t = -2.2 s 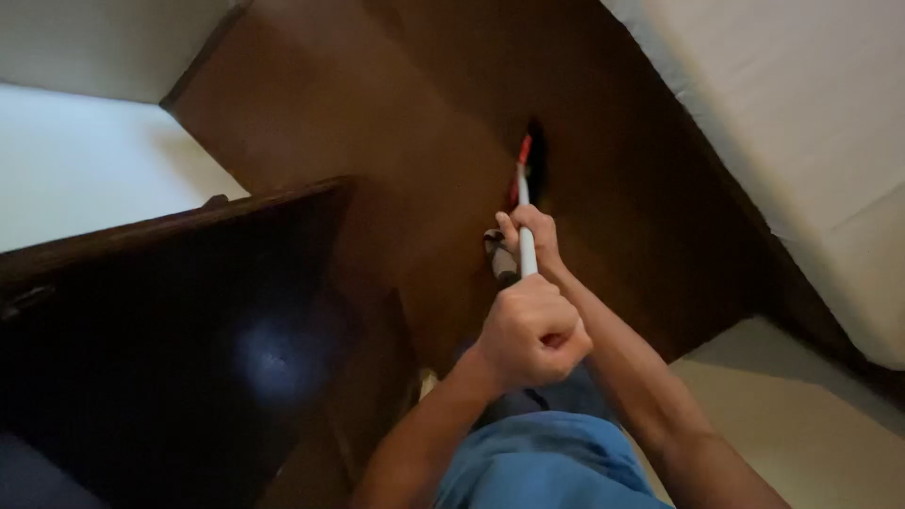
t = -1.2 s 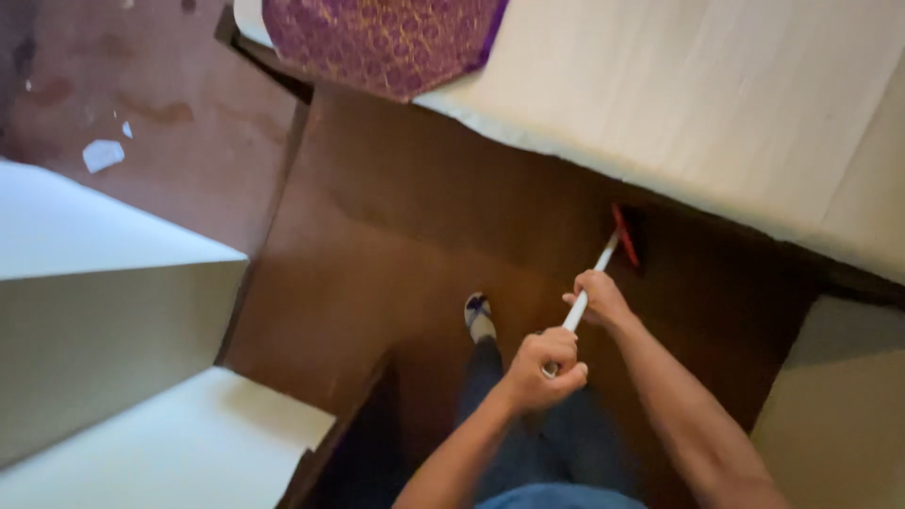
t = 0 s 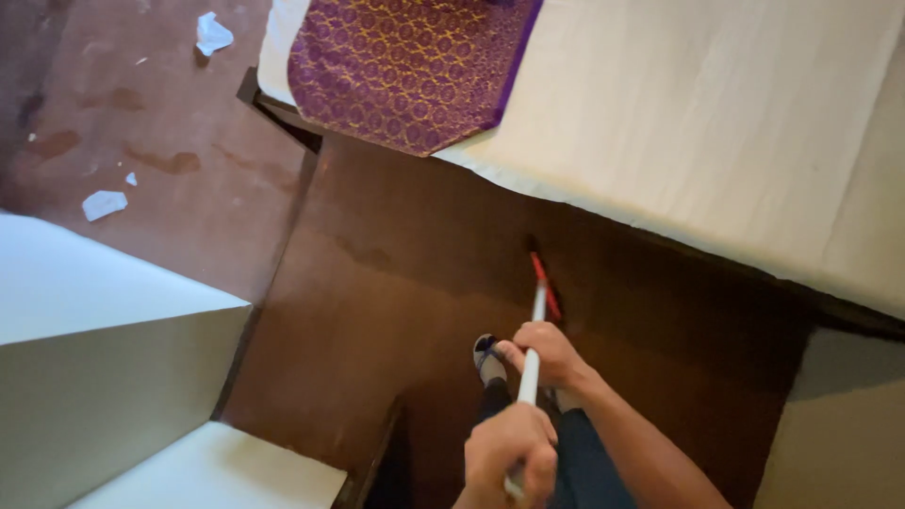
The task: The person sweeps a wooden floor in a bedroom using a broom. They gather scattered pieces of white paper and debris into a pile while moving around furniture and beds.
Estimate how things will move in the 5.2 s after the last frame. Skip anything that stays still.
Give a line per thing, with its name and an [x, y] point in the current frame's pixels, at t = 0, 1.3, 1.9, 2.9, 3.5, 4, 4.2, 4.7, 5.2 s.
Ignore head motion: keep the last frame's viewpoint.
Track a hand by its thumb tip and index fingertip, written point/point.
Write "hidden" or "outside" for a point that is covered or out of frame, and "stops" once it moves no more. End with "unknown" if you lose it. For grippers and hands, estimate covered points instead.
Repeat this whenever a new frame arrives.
broom with red head and white handle: [536, 332] [464, 293] [667, 381] [687, 354] [627, 342] [486, 307] [485, 299] [502, 295] [423, 277]
left hand: [552, 441]/[548, 453] [525, 397]/[540, 397] [696, 455]/[696, 476] outside [698, 388]/[659, 431] [537, 362]/[493, 421] [485, 338]/[438, 396] [503, 309]/[469, 337] [487, 326]/[456, 350]
right hand: [496, 345]/[524, 356] [432, 312]/[462, 314] [590, 373]/[606, 395] [590, 366]/[615, 377] [577, 339]/[598, 357] [455, 313]/[483, 326] [460, 302]/[487, 318] [487, 306]/[511, 318] [413, 287]/[440, 298]

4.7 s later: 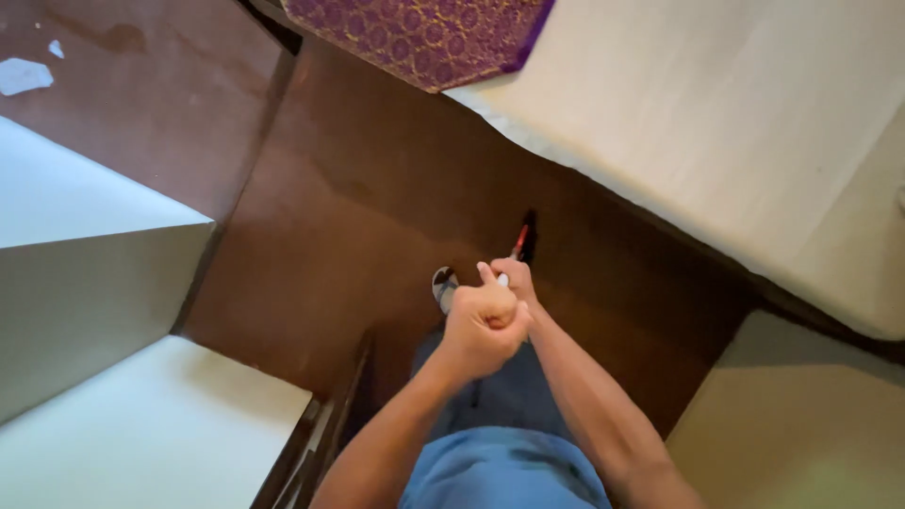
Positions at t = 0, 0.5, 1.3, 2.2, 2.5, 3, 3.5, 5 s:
broom with red head and white handle: [508, 271] [433, 248] [475, 261] [331, 263] [355, 272] [329, 206] [351, 132] [222, 88]
left hand: [523, 304]/[485, 330] [509, 325]/[476, 347] [446, 292]/[405, 319] [367, 373]/[320, 409] [428, 332]/[396, 349] [321, 300]/[310, 376] [332, 108]/[324, 168] [140, 106]/[112, 155]
right hand: [482, 270]/[504, 285] [413, 247]/[440, 262] [454, 258]/[474, 280] [330, 274]/[366, 277] [354, 270]/[376, 277] [352, 229]/[388, 233] [376, 164]/[400, 166] [281, 128]/[301, 120]

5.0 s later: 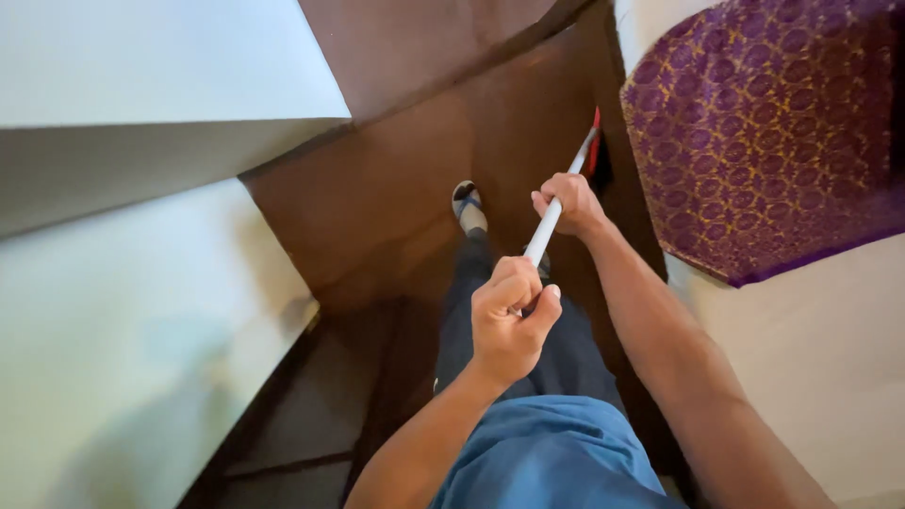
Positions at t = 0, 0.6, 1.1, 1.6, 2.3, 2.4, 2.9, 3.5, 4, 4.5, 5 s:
broom with red head and white handle: [560, 198] [416, 121] [400, 128] [398, 85] [423, 121] [423, 118] [474, 66] outside [499, 6] outside [344, 218]
left hand: [554, 282]/[510, 319] [447, 219]/[400, 275] [435, 151]/[384, 216] [377, 198]/[447, 159] [435, 154]/[430, 147] [433, 158]/[426, 152] [503, 71]/[499, 85] outside [529, 20]/[540, 40] outside [388, 199]/[377, 214]
right hand: [533, 194]/[557, 206] [406, 139]/[437, 159] [403, 132]/[418, 165] [408, 103]/[428, 136] [416, 22]/[417, 54] outside/[434, 25] outside outside outside outside [336, 142]/[355, 174]

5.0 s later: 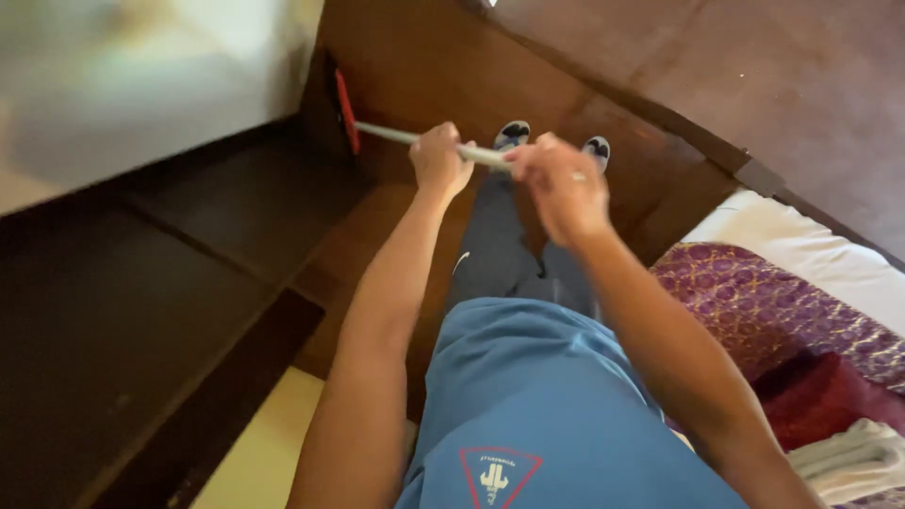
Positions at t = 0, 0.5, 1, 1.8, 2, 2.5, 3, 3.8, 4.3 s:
broom with red head and white handle: [450, 147] [451, 119] [498, 138] [591, 198] [574, 215] [611, 127] [880, 58] outside outside
left hand: [475, 144]/[455, 144] [467, 115]/[454, 110] [507, 141]/[501, 140] [601, 206]/[593, 210] [588, 217]/[574, 220] [598, 133]/[594, 135] [801, 83]/[803, 93] outside outside
right hand: [539, 140]/[528, 180] [507, 152]/[481, 173] [575, 192]/[537, 217] [605, 321]/[575, 365] [698, 341]/[662, 380] [690, 174]/[679, 232] outside outside outside

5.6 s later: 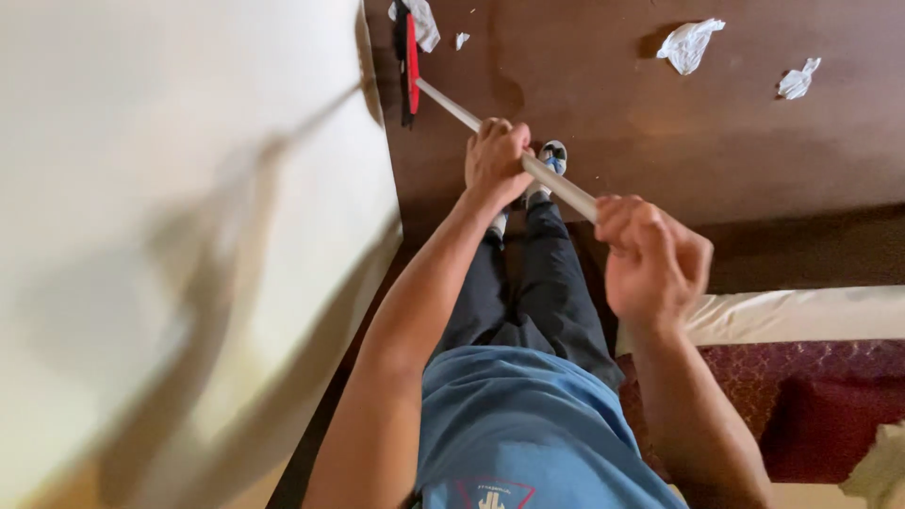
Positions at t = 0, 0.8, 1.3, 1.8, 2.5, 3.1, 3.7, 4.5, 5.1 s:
broom with red head and white handle: [509, 148] [626, 151] [718, 84] [670, 108] [775, 23] outside outside outside outside
flat crumpled white tissue: [421, 23] outside stops
left hand: [531, 153]/[523, 152] [613, 171]/[612, 171] [690, 113]/[695, 118] [637, 136]/[641, 133] [720, 89]/[735, 92] [500, 17]/[504, 2] outside outside outside
right hand: [638, 217]/[618, 261] [890, 183]/[903, 235] [829, 161]/[827, 228] outside outside outside unknown

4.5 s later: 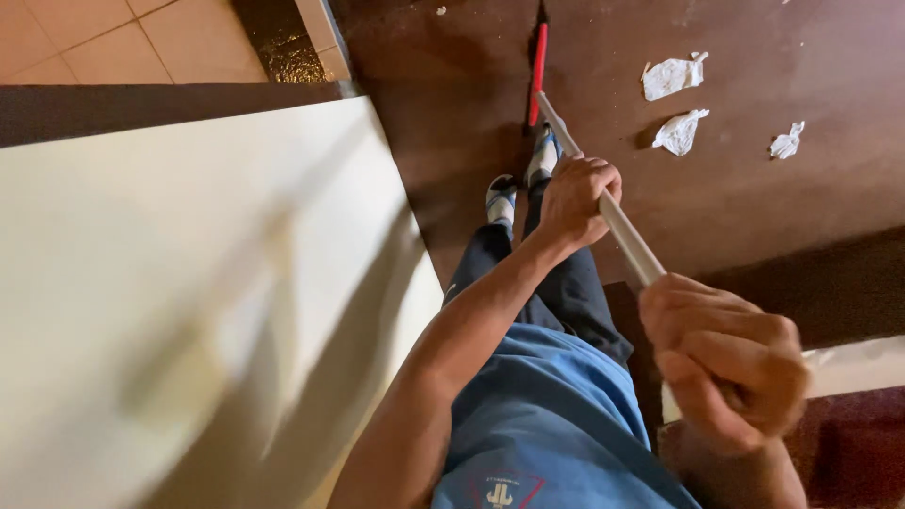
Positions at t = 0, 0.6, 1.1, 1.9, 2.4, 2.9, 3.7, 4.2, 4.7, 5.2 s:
broom with red head and white handle: [588, 180] [560, 80] outside outside outside outside outside outside outside outside
left hand: [615, 183]/[610, 197] [570, 99]/[569, 104] [644, 24]/[643, 31] [541, 1]/[543, 7] [449, 10]/[443, 3] outside outside outside outside outside
right hand: [652, 354]/[677, 398] [648, 119]/[679, 161] outside outside outside outside outside outside outside outside

